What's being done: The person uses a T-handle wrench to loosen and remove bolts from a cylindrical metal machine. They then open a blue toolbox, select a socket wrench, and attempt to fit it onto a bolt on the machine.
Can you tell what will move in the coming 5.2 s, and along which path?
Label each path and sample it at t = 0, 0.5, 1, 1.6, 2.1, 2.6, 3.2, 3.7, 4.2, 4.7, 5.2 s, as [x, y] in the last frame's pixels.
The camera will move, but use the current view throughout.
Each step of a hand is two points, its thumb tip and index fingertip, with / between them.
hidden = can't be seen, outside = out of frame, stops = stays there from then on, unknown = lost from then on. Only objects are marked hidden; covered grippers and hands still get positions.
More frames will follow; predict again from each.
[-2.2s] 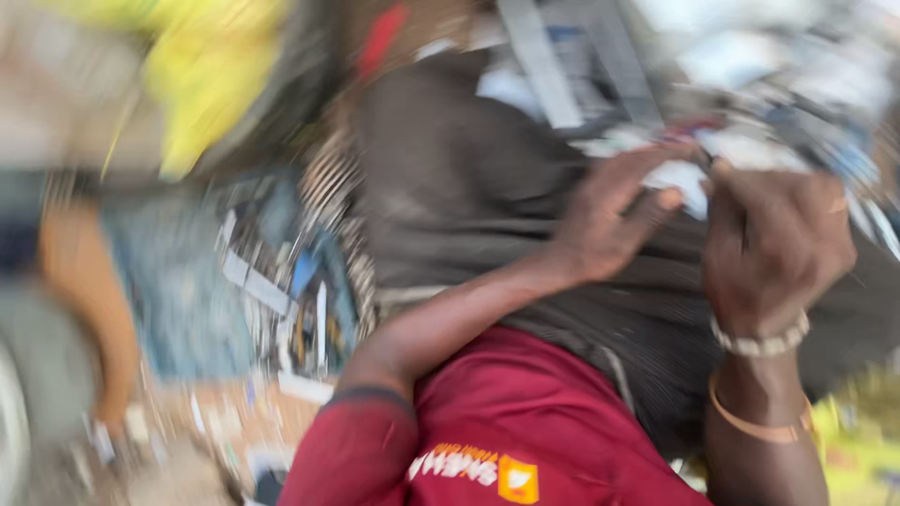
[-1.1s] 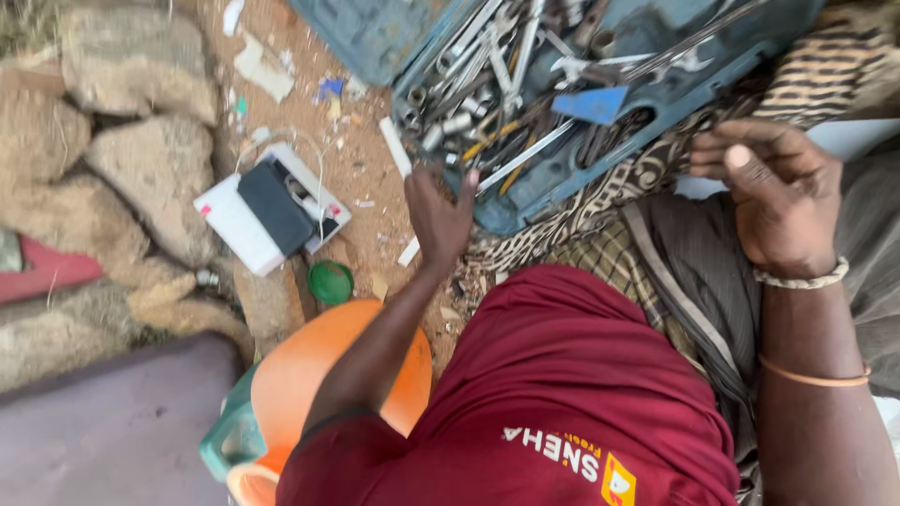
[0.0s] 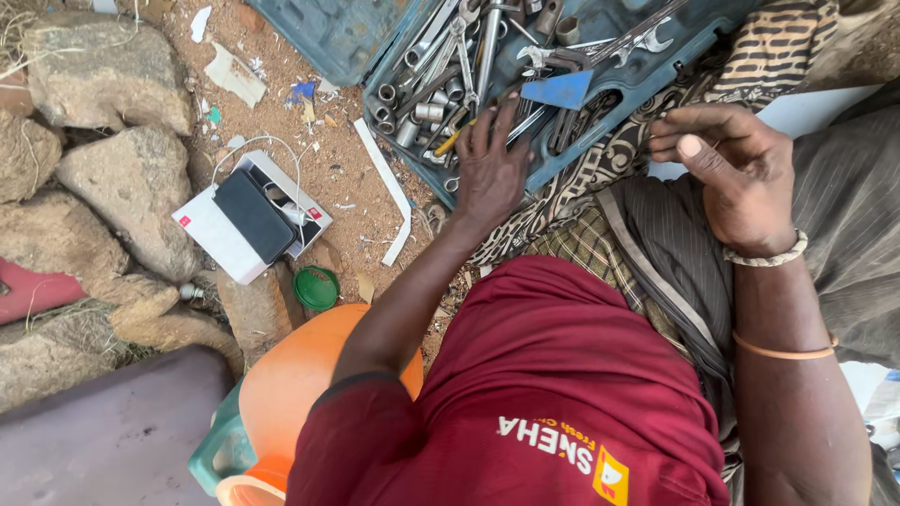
silver combination wrench: [517, 132] [517, 131] [500, 176] [500, 176] [500, 176] [500, 176] hidden hidden hidden hidden hidden
left hand: [529, 152]/[527, 143] [497, 132]/[480, 105] [451, 110]/[429, 97] [467, 77]/[454, 57] [454, 55]/[451, 62] [568, 99]/[569, 94] outside outside outside outside outside
right hand: [682, 143]/[678, 124] [682, 146]/[676, 120] [682, 152]/[675, 125] [673, 154]/[665, 125] [686, 153]/[681, 121] [737, 157]/[771, 106] outside outside outside outside outside

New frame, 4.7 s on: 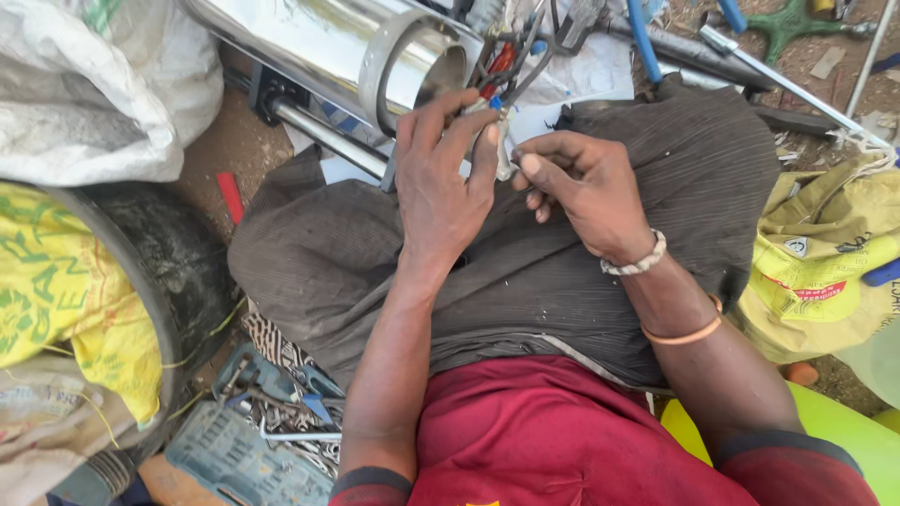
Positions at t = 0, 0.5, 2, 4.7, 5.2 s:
thin dark metal tool: [517, 166] [503, 132] [515, 141] hidden hidden
left hand: [493, 134]/[491, 114] [473, 152]/[473, 102] [500, 140]/[508, 122] [376, 463]/[361, 470] [386, 453]/[371, 458]
right hand: [527, 162]/[516, 156] [514, 150]/[518, 134] [519, 150]/[523, 144] unknown

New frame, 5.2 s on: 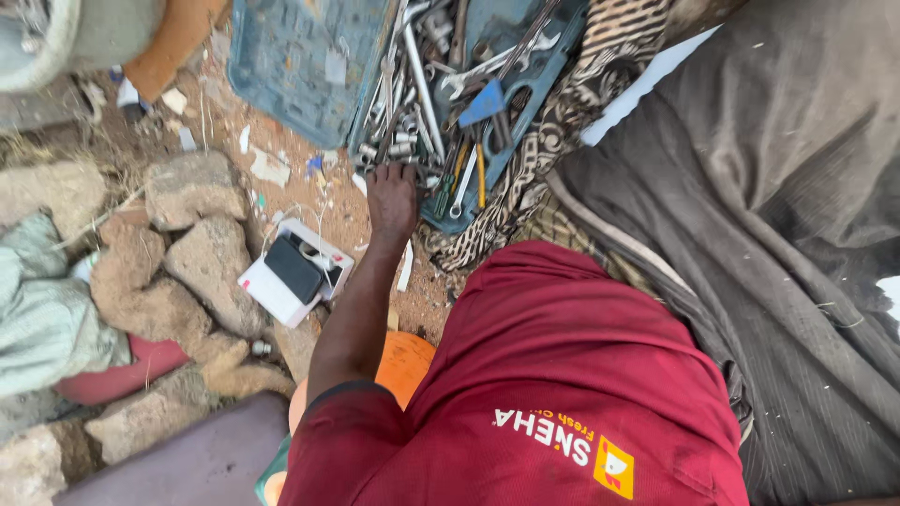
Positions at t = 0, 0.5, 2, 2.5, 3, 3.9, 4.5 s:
left hand: [417, 191]/[405, 174] [419, 180]/[395, 169] outside outside outside outside outside

